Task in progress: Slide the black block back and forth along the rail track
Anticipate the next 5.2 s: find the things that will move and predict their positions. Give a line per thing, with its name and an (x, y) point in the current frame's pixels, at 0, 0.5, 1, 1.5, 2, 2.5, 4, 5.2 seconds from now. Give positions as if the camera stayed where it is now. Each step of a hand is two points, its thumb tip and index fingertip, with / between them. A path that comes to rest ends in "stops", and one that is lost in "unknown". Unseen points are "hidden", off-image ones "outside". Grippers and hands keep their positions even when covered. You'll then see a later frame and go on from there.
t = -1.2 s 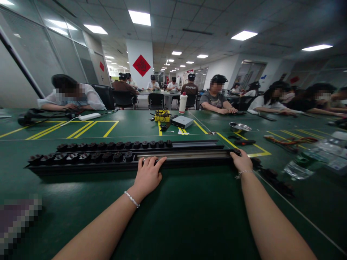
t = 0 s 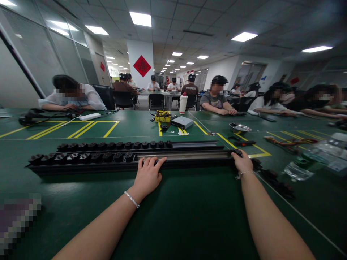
black slider block: (239, 153) (241, 153) (242, 153) (243, 154) (243, 154) (245, 155) (256, 158) hidden
right hand: (232, 153)/(236, 151) (234, 153)/(238, 152) (235, 153)/(239, 152) (236, 154)/(240, 152) (237, 154)/(240, 153) (238, 154)/(241, 154) (247, 156)/(253, 155) (232, 159)/(238, 148)

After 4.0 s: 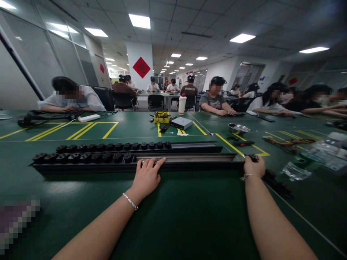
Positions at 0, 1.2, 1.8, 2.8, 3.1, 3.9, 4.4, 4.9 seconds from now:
left hand: (157, 173)/(165, 159) (158, 171)/(162, 157) (146, 159)/(143, 153) (145, 159)/(141, 153) (146, 159)/(142, 153) (146, 159)/(144, 152) stops
right hand: (246, 156)/(252, 154) (231, 159)/(236, 148) (177, 158)/(174, 153) (177, 158)/(175, 161) stops

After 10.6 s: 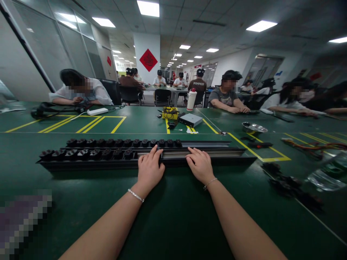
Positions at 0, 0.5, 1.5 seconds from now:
left hand: (160, 163)/(162, 151) (159, 162)/(163, 151) (159, 162)/(155, 147)
right hand: (188, 157)/(185, 159) (183, 160)/(186, 161) (185, 166)/(182, 154)

